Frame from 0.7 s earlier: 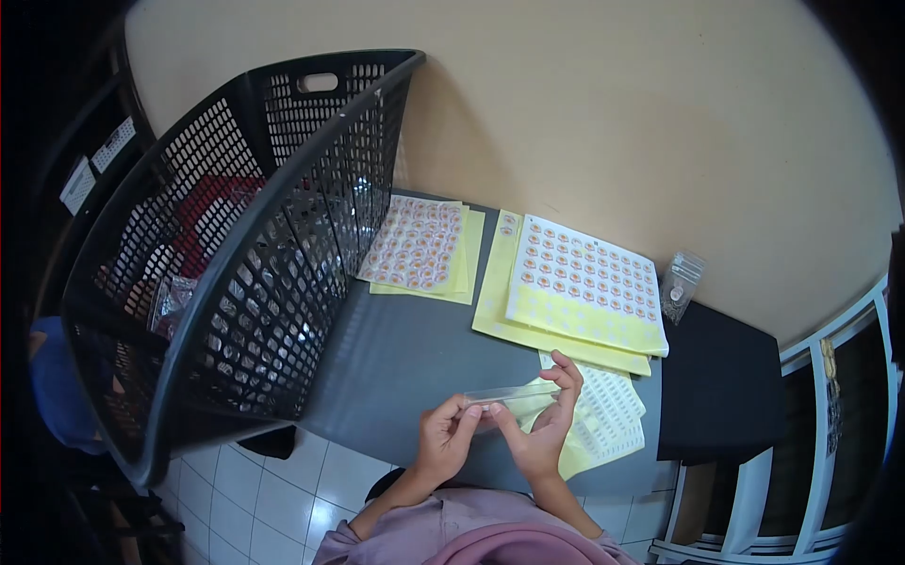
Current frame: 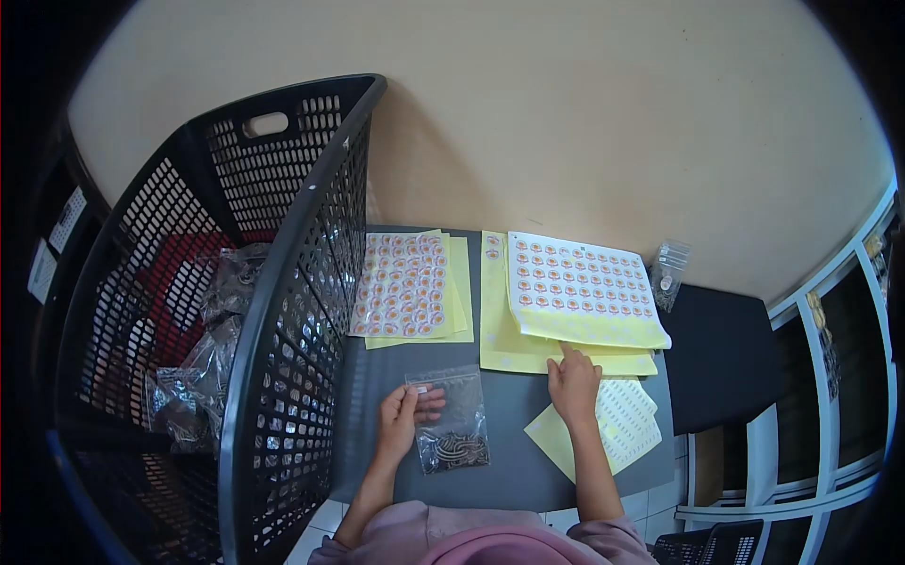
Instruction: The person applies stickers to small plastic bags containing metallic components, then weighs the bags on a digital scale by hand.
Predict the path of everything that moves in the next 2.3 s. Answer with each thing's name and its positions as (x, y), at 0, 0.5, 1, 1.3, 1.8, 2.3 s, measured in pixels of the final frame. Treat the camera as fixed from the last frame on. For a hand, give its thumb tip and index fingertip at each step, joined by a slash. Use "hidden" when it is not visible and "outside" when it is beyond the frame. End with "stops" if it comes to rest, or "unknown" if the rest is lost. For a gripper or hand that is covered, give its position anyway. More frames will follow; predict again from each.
small clear zip bag with metal parts: (450, 420) (438, 423) (431, 511) (438, 506) (454, 480) (422, 476)
large partly used sheet of round orange stickers: (585, 290) (595, 294) (514, 304) (463, 329) (441, 316) (447, 311)
left hand: (411, 386)/(428, 387) (410, 393)/(420, 392) (405, 467)/(415, 474) (418, 470)/(426, 476) (432, 444)/(441, 451) (398, 419)/(407, 421)
right hand: (551, 365)/(560, 351) (596, 334)/(601, 324) (543, 354)/(537, 339) (514, 357)/(502, 345) (504, 320)/(514, 305) (611, 293)/(617, 282)

